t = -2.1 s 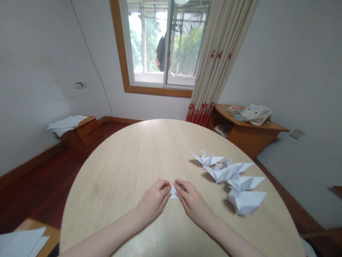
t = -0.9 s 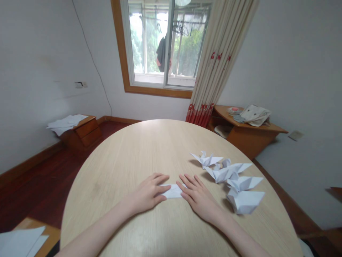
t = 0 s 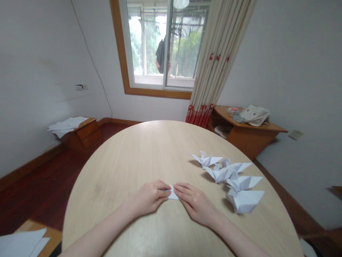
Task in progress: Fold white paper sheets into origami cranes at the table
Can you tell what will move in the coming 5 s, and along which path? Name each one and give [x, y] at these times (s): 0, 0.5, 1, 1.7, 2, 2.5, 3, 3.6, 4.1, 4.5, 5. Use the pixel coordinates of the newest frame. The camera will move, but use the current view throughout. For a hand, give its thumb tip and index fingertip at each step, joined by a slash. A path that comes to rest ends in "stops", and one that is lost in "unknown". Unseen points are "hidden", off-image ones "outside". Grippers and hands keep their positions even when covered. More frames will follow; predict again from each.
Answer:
white origami paper: [173, 193] [172, 194] [172, 195] [173, 200] [173, 201] [172, 201] [172, 200] [173, 199] [173, 195] stops
left hand: [169, 196]/[174, 197] [169, 198]/[174, 199] [169, 198]/[174, 199] [169, 194]/[171, 196] [169, 195]/[171, 196] [170, 199]/[168, 196] [169, 199]/[165, 194] [168, 197]/[165, 194] [171, 193]/[170, 194] [168, 194]/[172, 189] [169, 197]/[173, 195]
right hand: [181, 197]/[169, 192] [178, 200]/[168, 196] [179, 198]/[169, 199] [180, 193]/[175, 196] [179, 194]/[175, 196] [179, 197]/[175, 197] [180, 195]/[173, 192] [180, 195]/[177, 195] [180, 193]/[175, 193] [183, 195]/[174, 193] [180, 197]/[172, 198]

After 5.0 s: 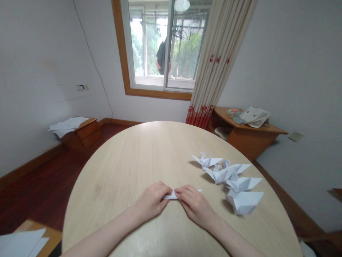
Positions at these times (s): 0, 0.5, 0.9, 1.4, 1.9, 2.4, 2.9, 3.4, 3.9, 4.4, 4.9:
white origami paper: [172, 195] [173, 196] [173, 197] [173, 199] [172, 201] [172, 204] [171, 200] [168, 192] [168, 192] [172, 187] [171, 191]
left hand: [168, 198]/[173, 196] [173, 199]/[172, 199] [173, 197]/[172, 199] [167, 200]/[170, 197] [169, 202]/[170, 198] [171, 205]/[166, 201] [166, 193]/[164, 193] [159, 182]/[159, 179] [150, 184]/[159, 174] [165, 190]/[171, 186] [167, 191]/[172, 182]
right hand: [180, 198]/[172, 198] [176, 201]/[172, 200] [178, 197]/[173, 201] [178, 195]/[174, 200] [176, 197]/[174, 201] [175, 197]/[174, 200] [179, 197]/[171, 196] [173, 201]/[165, 188] [173, 203]/[166, 188] [175, 200]/[171, 185] [178, 197]/[169, 189]

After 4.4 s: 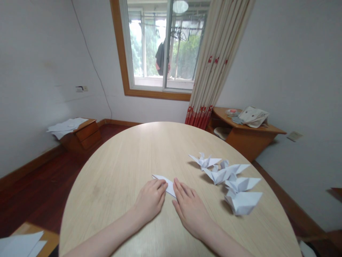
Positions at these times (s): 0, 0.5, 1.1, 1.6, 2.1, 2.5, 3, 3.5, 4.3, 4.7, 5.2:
white origami paper: [170, 188] [170, 192] [171, 201] [170, 203] [170, 203] [170, 203] [170, 206] [169, 206] [175, 209] stops
left hand: [164, 191]/[170, 187] [166, 192]/[170, 183] [165, 193]/[173, 187] [161, 201]/[170, 194] [164, 203]/[170, 196] [167, 198]/[168, 197] [167, 194]/[169, 185] [165, 192]/[166, 178] [166, 194]/[170, 185] [168, 201]/[172, 189] [169, 201]/[170, 191]
right hand: [174, 201]/[170, 186] [176, 198]/[167, 190] [180, 202]/[167, 197] [177, 203]/[168, 196] [176, 203]/[167, 197] [177, 197]/[171, 200] [177, 195]/[174, 194] [178, 196]/[171, 195] [174, 201]/[169, 198] [176, 197]/[170, 199] [178, 199]/[170, 197]

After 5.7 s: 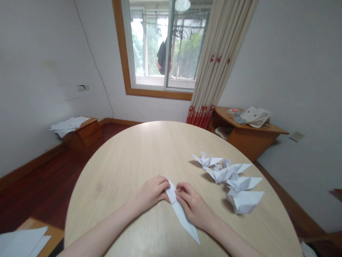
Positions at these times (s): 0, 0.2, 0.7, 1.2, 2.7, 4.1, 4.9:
white origami paper: [178, 206] [177, 206] [175, 202] [177, 198] [180, 209] [175, 210] [175, 200]
left hand: [174, 200]/[170, 191] [173, 197]/[170, 191] [173, 195]/[168, 192] [176, 203]/[174, 185] [173, 195]/[172, 195] [166, 201]/[173, 200] [172, 213]/[175, 205]
right hand: [179, 196]/[173, 197] [179, 197]/[172, 197] [175, 204]/[173, 201] [179, 193]/[178, 199] [180, 191]/[178, 189] [179, 199]/[178, 204] [177, 209]/[179, 206]

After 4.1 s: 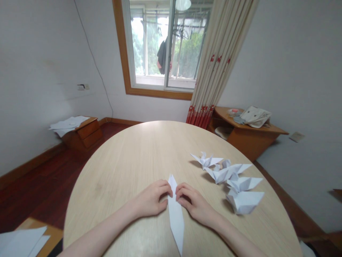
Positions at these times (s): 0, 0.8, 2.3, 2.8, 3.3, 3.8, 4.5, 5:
white origami paper: [175, 210] [175, 200] [172, 188] [172, 189] [172, 191] [170, 192] [171, 193] [172, 187]
left hand: [166, 201]/[173, 200] [172, 213]/[175, 205] [169, 195]/[170, 172] [170, 195]/[172, 185] [170, 205]/[172, 187] [171, 197]/[170, 190] [171, 191]/[168, 189] [170, 185]/[165, 190]
right hand: [179, 199]/[178, 204] [177, 209]/[179, 207] [179, 194]/[174, 179] [178, 194]/[170, 182] [178, 197]/[170, 184] [179, 197]/[169, 196] [175, 198]/[175, 202] [181, 192]/[179, 197]

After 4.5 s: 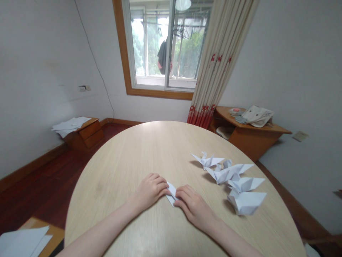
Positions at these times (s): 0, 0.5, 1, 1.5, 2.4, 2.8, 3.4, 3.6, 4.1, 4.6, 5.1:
white origami paper: [171, 193] [173, 187] [173, 182] [176, 183] [176, 183] [175, 194] [176, 198] [179, 194] [178, 198] [177, 200] [179, 202]
left hand: [172, 192]/[169, 189] [171, 186]/[165, 191] [177, 195]/[178, 190] [176, 193]/[178, 191] [173, 191]/[172, 176] [174, 190]/[174, 193] [173, 191]/[171, 190] [175, 194]/[177, 198] [175, 193]/[178, 199] [175, 193]/[177, 199] [177, 198]/[175, 205]
right hand: [176, 199]/[175, 203] [182, 192]/[179, 197] [181, 194]/[177, 196] [179, 194]/[179, 200] [179, 196]/[180, 180] [179, 193]/[178, 197] [177, 199]/[177, 202] [177, 200]/[181, 204] [182, 195]/[181, 206] [181, 195]/[178, 203] [178, 199]/[181, 209]

